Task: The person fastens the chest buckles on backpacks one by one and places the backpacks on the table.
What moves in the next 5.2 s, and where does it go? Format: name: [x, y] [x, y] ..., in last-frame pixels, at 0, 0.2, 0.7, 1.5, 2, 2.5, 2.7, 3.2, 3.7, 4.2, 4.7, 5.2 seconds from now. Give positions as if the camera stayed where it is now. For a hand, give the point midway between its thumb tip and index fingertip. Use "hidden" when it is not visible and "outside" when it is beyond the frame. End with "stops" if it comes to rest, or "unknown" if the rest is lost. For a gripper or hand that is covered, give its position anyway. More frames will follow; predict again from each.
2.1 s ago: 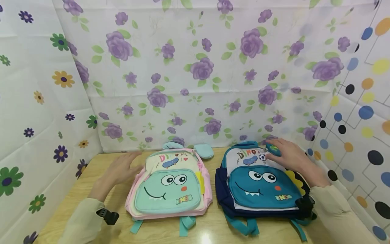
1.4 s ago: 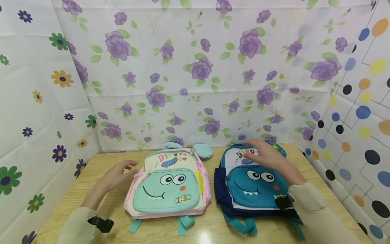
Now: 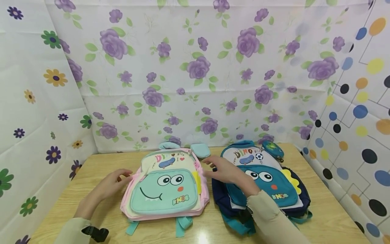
pink and mint dinosaur backpack: [166, 184] [166, 184] [166, 184] [160, 183] [156, 182] [154, 179] [152, 178] [151, 176] [150, 174] [147, 172] stops
left hand: [132, 173] [132, 173] [132, 174] [132, 173] [127, 169] [124, 162] [124, 159] [123, 153] [124, 150] [127, 143] [128, 137] [131, 134]
right hand: [200, 166] [196, 167] [188, 175] [180, 180] [176, 182] [175, 181] [175, 182] [174, 182] [173, 181] [170, 182] [168, 182] [165, 182]

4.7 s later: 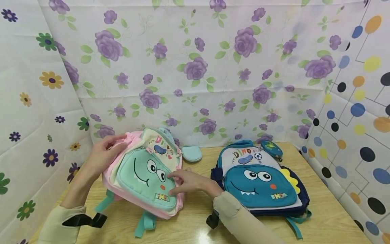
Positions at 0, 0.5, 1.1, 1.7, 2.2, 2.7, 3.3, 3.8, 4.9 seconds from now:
pink and mint dinosaur backpack: [144, 173] [143, 172] [142, 171] [141, 170] [146, 169] [150, 169] [157, 169] [163, 170] [180, 172]
left hand: [126, 139] [128, 136] [132, 135] [142, 130] [149, 130] [155, 129] [162, 130] [169, 131] [185, 142]
right hand: [167, 183] [164, 183] [159, 184] [154, 183] [164, 175] [176, 166] [181, 163] [185, 159] [192, 153]

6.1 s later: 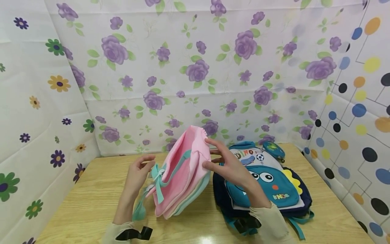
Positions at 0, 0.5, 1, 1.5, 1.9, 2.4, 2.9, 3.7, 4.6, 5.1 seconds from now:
pink and mint dinosaur backpack: [183, 172] [184, 173] [181, 176] [178, 178] [176, 179] [172, 179] stops
left hand: [154, 158] [155, 164] [155, 168] [152, 168] [150, 168] [149, 168] [147, 169] [149, 166] [154, 170] [153, 175]
right hand: [202, 150] [205, 151] [204, 161] [202, 167] [201, 171] [198, 178] [196, 182] [197, 171] [167, 175] [161, 179]

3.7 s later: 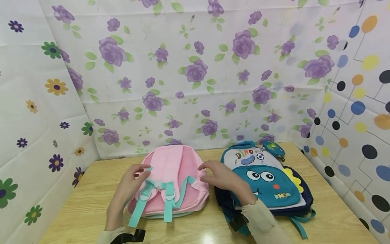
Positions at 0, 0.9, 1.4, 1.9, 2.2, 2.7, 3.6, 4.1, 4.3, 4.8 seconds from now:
left hand: [149, 168] [154, 172] [153, 176] [155, 182] [157, 184] [158, 185] [161, 186] [161, 186] [160, 185] [159, 180]
right hand: [197, 172] [168, 177] [161, 180] [160, 184] [161, 185] [163, 183] [172, 180] [176, 179] [175, 179] [175, 175]

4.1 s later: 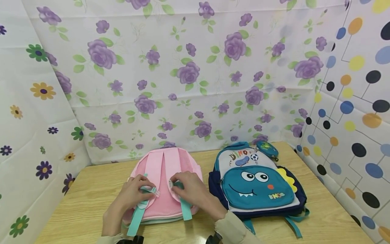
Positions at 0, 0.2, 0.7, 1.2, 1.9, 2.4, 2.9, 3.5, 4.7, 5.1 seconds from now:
left hand: [154, 190] [154, 189] [153, 185] [154, 179] [155, 179] [155, 174] [154, 176] [157, 180] [161, 180] [162, 184]
right hand: [170, 183] [169, 182] [168, 178] [168, 177] [168, 179] [165, 178] [163, 177] [164, 177] [163, 179] [165, 181]

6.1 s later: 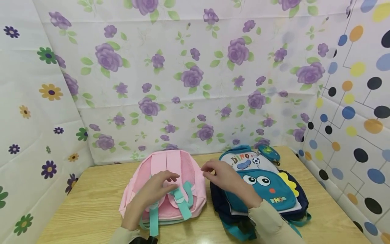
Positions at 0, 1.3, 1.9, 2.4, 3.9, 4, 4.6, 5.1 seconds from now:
teal and navy dinosaur backpack: [257, 184] [257, 184] [257, 184] [257, 184] [266, 183] [268, 182] [273, 179] [279, 176]
left hand: [177, 179] [212, 178] [221, 180] [225, 186] [234, 188] [235, 188] [238, 187] [243, 186]
right hand: [200, 171] [249, 168] [270, 169] [279, 171] [286, 169] [288, 168] [295, 160] [298, 152]

